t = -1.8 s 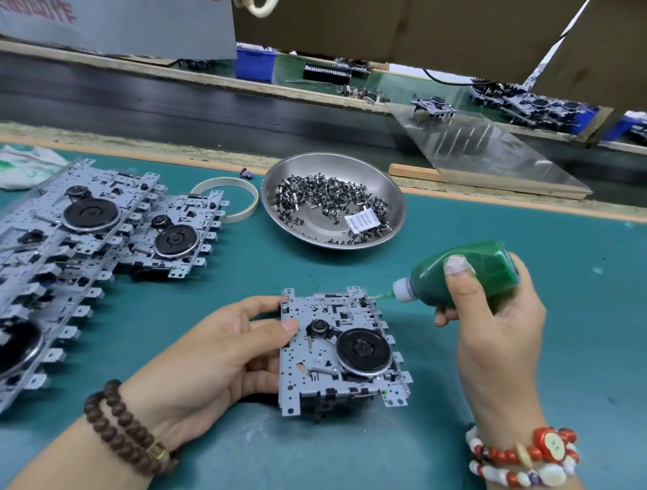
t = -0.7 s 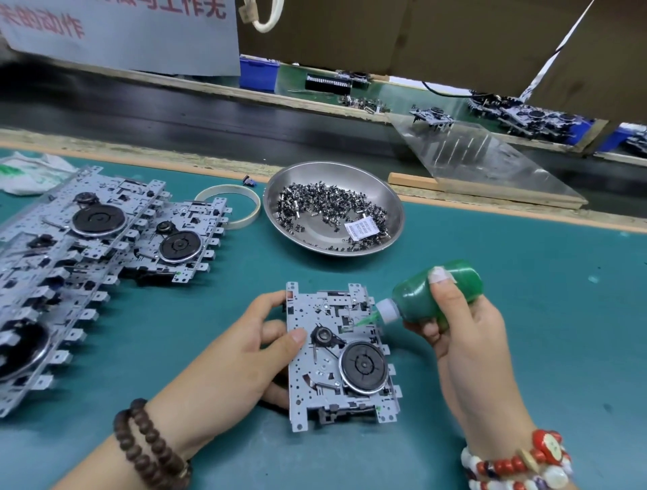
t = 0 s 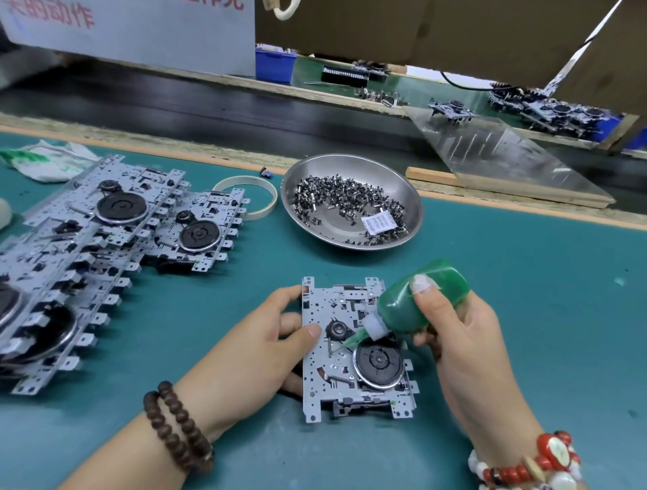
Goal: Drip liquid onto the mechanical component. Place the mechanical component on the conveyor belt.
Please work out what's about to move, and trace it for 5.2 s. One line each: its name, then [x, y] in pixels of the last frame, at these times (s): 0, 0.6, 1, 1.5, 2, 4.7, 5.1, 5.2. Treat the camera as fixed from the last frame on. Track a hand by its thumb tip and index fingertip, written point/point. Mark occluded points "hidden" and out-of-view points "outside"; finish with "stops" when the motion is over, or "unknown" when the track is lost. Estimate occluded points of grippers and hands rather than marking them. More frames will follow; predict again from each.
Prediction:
green squeeze bottle: [419, 299] [421, 300] [423, 299] [454, 284] [471, 282] [433, 303] stops
metal cassette mechanism with flywheel: [354, 349] [354, 348] [354, 347] [355, 347] [317, 286] hidden hidden hidden
left hand: [320, 324]/[328, 289] [319, 323]/[329, 290] [319, 324]/[329, 291] [321, 327]/[331, 283] [282, 285]/[286, 243] [148, 232]/[172, 215] outside outside
right hand: [416, 282]/[406, 294] [414, 285]/[403, 295] [417, 284]/[405, 294] [455, 280]/[426, 274] [414, 312]/[436, 275] [122, 178]/[124, 200] [67, 245]/[97, 249] [47, 253]/[94, 240]

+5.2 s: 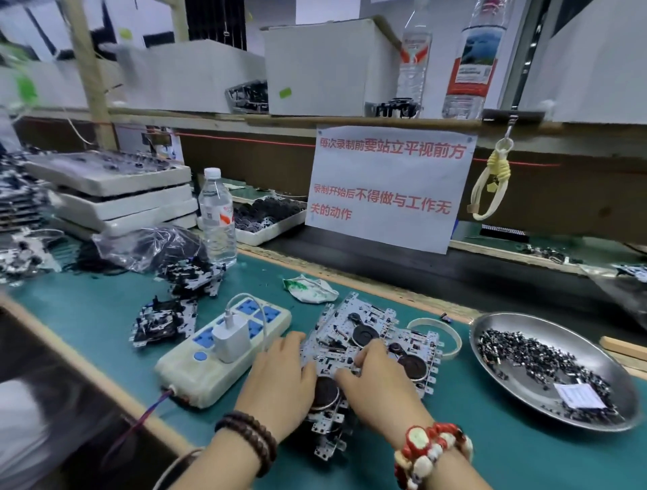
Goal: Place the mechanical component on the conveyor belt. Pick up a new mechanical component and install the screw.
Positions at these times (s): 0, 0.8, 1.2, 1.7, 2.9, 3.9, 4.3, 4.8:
metal cassette mechanism with flywheel: [323, 382] [464, 454] [468, 475] [468, 484] outside outside outside outside
left hand: [311, 345]/[306, 322] [457, 403]/[467, 378] [454, 438]/[481, 415] [443, 433]/[489, 426] [446, 442]/[486, 440] [515, 440]/[525, 446] [509, 438]/[529, 450] [516, 444]/[533, 456]
right hand: [335, 361]/[353, 357] [505, 426]/[532, 420] [543, 447]/[549, 427] outside [623, 349]/[635, 346] [539, 461]/[534, 464] [538, 470]/[540, 457] [526, 473]/[528, 476]

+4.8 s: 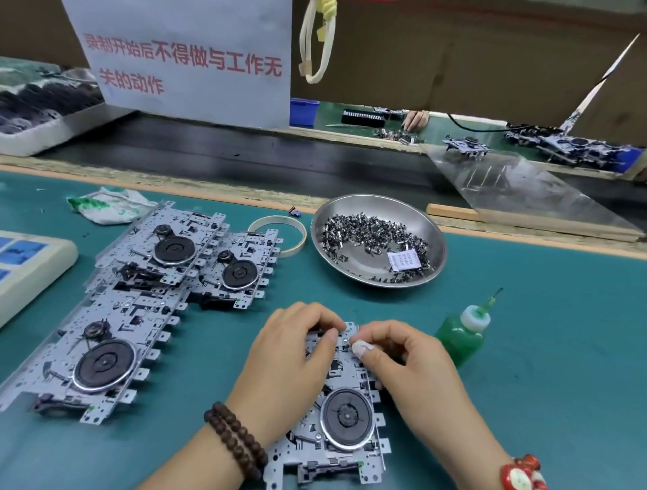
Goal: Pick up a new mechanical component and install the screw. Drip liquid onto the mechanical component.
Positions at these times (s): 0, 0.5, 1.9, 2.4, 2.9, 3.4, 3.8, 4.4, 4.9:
green squeeze bottle: [461, 338] [461, 338] [461, 338] [462, 343] [510, 317] [511, 315] [510, 326] [506, 327] [499, 328]
metal cassette mechanism with flywheel: [332, 406] [332, 405] [334, 407] [324, 400] [367, 388] stops
left hand: [338, 322]/[350, 330] [347, 330]/[347, 340] [333, 341]/[357, 347] [290, 376]/[290, 350] [330, 361]/[335, 342] [335, 363]/[337, 342] [338, 368]/[337, 340] [336, 367]/[336, 337] [334, 363]/[335, 336]
right hand: [348, 344]/[348, 347] [348, 341]/[349, 345] [349, 357]/[352, 333] [429, 347]/[452, 325] [481, 323]/[494, 299] [517, 310]/[486, 295] [485, 317]/[478, 313] [485, 319]/[466, 315] [480, 315]/[466, 319]

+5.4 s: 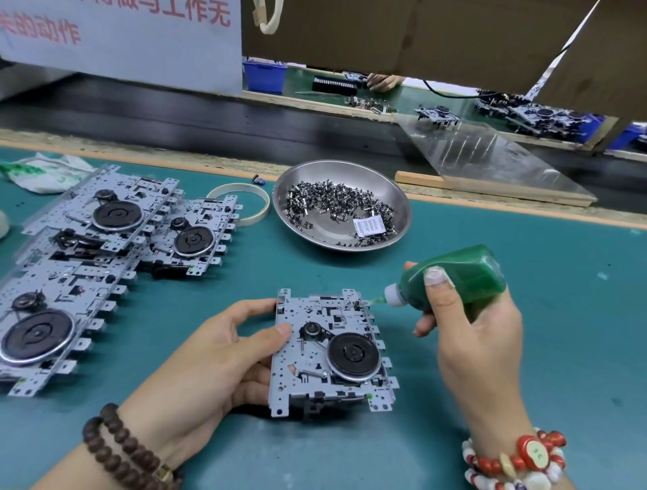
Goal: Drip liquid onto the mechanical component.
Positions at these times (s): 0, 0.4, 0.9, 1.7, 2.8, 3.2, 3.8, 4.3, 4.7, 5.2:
green squeeze bottle: [449, 280] [449, 280] [451, 280] [454, 281] [430, 289] [401, 296] [401, 295] [404, 296] [402, 297] [425, 283]
left hand: [292, 324]/[294, 298] [291, 325]/[294, 299] [292, 326]/[294, 299] [292, 327]/[296, 297] [301, 319]/[297, 288] [303, 320]/[301, 294] [304, 321]/[304, 294] [301, 323]/[299, 292] [303, 322]/[302, 293] [308, 375]/[303, 307]
right hand: [430, 270]/[420, 274] [431, 270]/[421, 275] [432, 269]/[424, 277] [435, 268]/[423, 275] [415, 275]/[401, 290] [380, 288]/[368, 300] [391, 289]/[375, 299] [386, 288]/[377, 298] [387, 286]/[377, 299] [451, 269]/[414, 273]

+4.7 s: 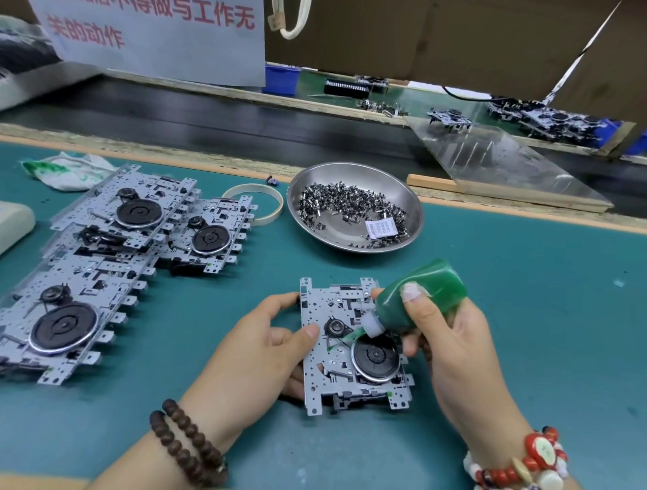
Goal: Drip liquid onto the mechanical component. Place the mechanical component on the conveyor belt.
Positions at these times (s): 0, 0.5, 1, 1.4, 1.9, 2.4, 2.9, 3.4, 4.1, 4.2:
green squeeze bottle: [417, 298] [438, 287] [432, 301] [443, 320] hidden hidden hidden [486, 281] stops
metal cassette mechanism with flywheel: [352, 345] [349, 344] [312, 265] [377, 214] [458, 195] [492, 168] [466, 132] stops
metal cassette mechanism with flywheel: [206, 233] [206, 233] [206, 233] [206, 233] [206, 233] [206, 233] [206, 233] [206, 233] [226, 239] [227, 241]
left hand: [317, 321]/[316, 293] [322, 373]/[317, 306] [294, 308]/[308, 242] [373, 233]/[367, 190] [444, 201]/[448, 166] [483, 161]/[479, 149] [414, 110]/[404, 121] [259, 135]/[225, 154] [206, 290]/[239, 178] [204, 285]/[238, 180]
right hand: [402, 287]/[391, 300] [466, 272]/[429, 275] [429, 329]/[438, 279] [468, 315]/[459, 304] [510, 254]/[503, 241] [525, 169]/[510, 174] [521, 112]/[513, 134] [337, 125]/[363, 156] [322, 227]/[319, 228] [325, 227]/[318, 228]

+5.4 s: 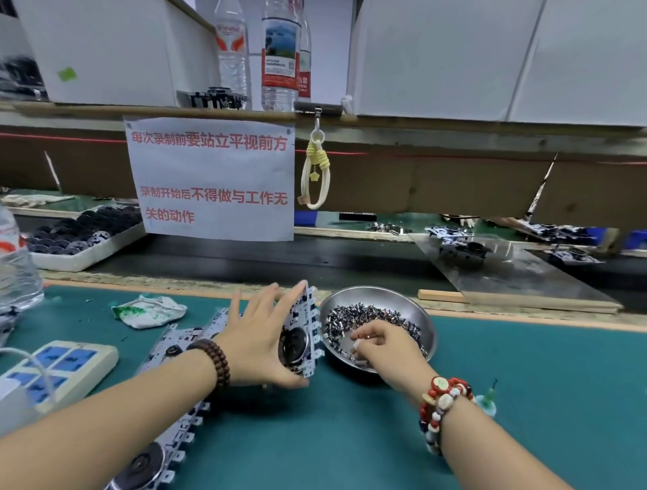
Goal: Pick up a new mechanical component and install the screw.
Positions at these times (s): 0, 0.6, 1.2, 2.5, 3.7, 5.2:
metal cassette mechanism with flywheel: [293, 338] [327, 369] [352, 456] [351, 470] [356, 480] [350, 476]
metal cassette mechanism with flywheel: [210, 335] [230, 368] [238, 377] stops
left hand: [311, 382]/[302, 275] [349, 424]/[337, 306] outside/[373, 362] [362, 393]/[371, 396] [363, 405]/[366, 406] [363, 408]/[366, 411]
right hand: [352, 343]/[347, 339] [377, 337]/[372, 338] [377, 392]/[379, 392] [373, 397]/[373, 398] [365, 406]/[367, 412] [367, 416]/[365, 402]

